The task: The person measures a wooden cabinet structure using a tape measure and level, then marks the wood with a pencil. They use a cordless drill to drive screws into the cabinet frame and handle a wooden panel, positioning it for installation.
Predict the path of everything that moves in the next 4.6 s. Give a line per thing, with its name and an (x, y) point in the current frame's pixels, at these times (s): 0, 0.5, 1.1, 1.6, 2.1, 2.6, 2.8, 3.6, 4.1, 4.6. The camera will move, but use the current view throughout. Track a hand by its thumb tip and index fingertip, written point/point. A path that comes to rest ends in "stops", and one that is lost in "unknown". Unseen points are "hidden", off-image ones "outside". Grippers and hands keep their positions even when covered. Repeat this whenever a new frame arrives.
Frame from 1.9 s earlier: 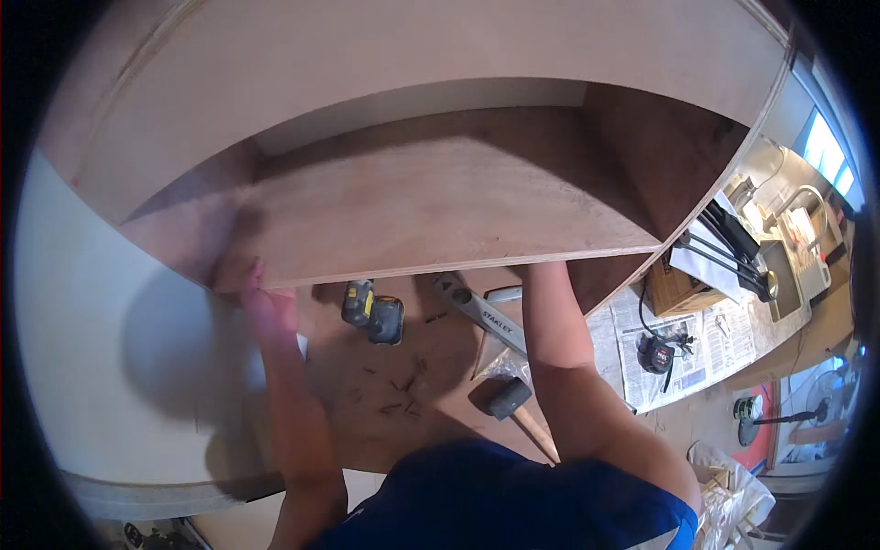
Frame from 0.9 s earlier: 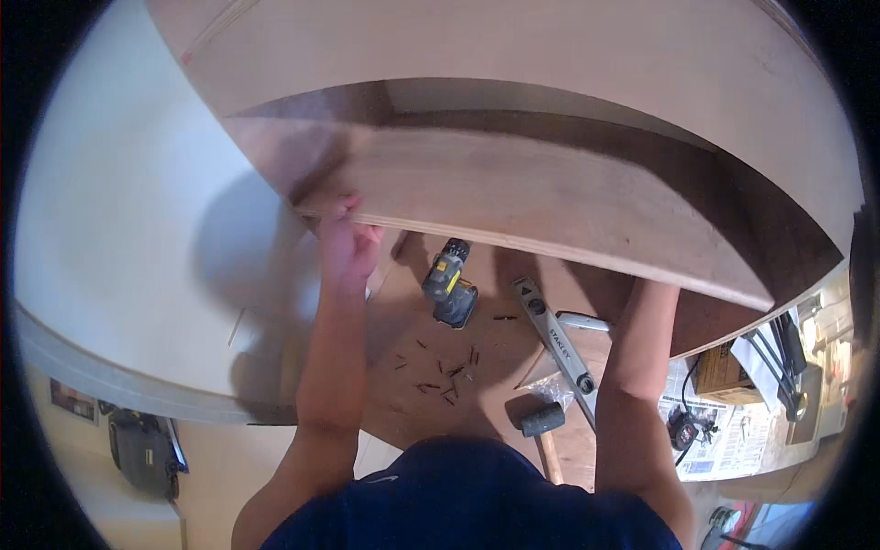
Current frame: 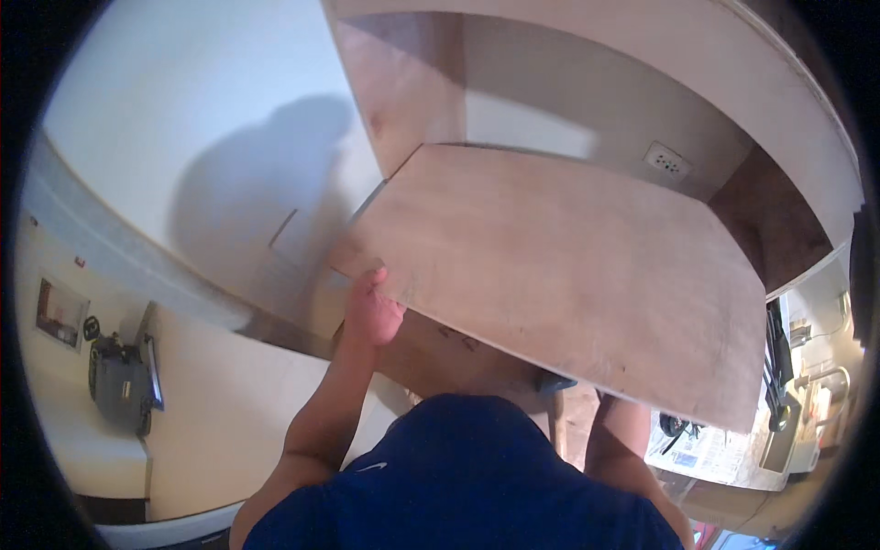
plywood shelf panel: (550, 268) (628, 512) (642, 537) outside outside outside outside hidden hidden hidden
left hand: (381, 269)/(396, 254) (322, 344)/(350, 326) (494, 476)/(529, 457) (659, 516)/(663, 498) outside outside (600, 543)/(603, 536) (568, 430)/(572, 417) (494, 324)/(493, 321) (589, 321)/(593, 313)
right hand: (677, 304)/(658, 281) (648, 471)/(644, 436) outside outside outside outside outside (661, 466)/(673, 453) (571, 393)/(574, 387) (656, 393)/(658, 392)

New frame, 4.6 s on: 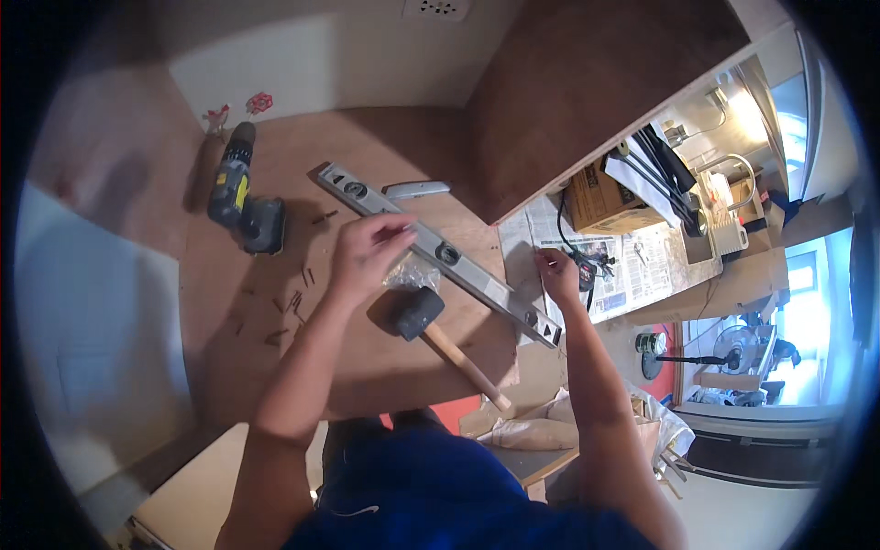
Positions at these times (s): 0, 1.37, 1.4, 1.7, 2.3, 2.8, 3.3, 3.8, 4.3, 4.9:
left hand: (408, 236)/(408, 223) (577, 139)/(579, 119) (577, 139)/(580, 119) (579, 140)/(581, 120) (579, 141)/(581, 126) (580, 140)/(582, 129) (580, 144)/(582, 130) (584, 148)/(583, 139) stops
right hand: (537, 256)/(539, 253) (512, 240)/(528, 249) stops

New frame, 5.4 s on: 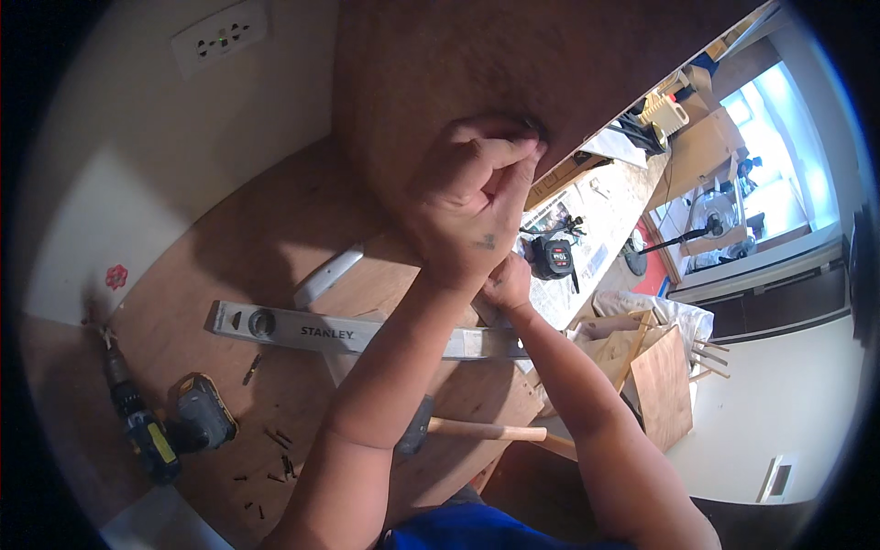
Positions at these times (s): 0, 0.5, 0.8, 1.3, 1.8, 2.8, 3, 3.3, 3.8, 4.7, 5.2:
gray and yellow cordless drill: (157, 425) (157, 425) (157, 425) (157, 425) (157, 425) (157, 425) (157, 425) (157, 425) (157, 425) (150, 415) (313, 272)
left hand: (534, 153)/(528, 147) (535, 150)/(533, 143) (538, 154)/(536, 146) (547, 152)/(540, 147) (541, 151)/(535, 141) (501, 137)/(501, 114) (502, 139)/(503, 115) (498, 139)/(500, 116) (298, 432)/(295, 426) (176, 394)/(155, 380) (372, 304)/(348, 217)

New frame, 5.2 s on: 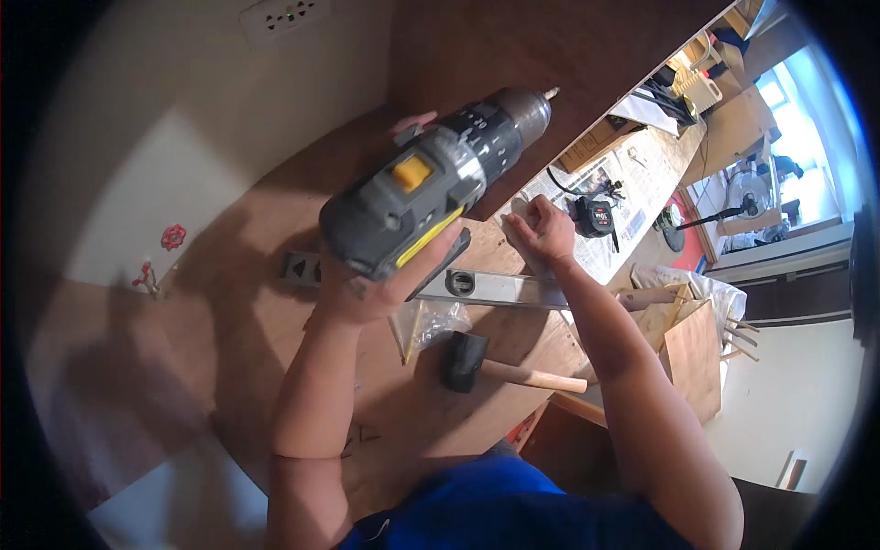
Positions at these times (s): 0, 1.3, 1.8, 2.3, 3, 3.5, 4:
gray and yellow cordless drill: (419, 186) (449, 157) (443, 157) (439, 152) (439, 142) stops
left hand: (453, 228)/(432, 157) (466, 184)/(473, 173) (470, 190)/(460, 128) (465, 184)/(460, 133) (461, 184)/(456, 146) (458, 179)/(464, 153) (456, 183)/(462, 156)

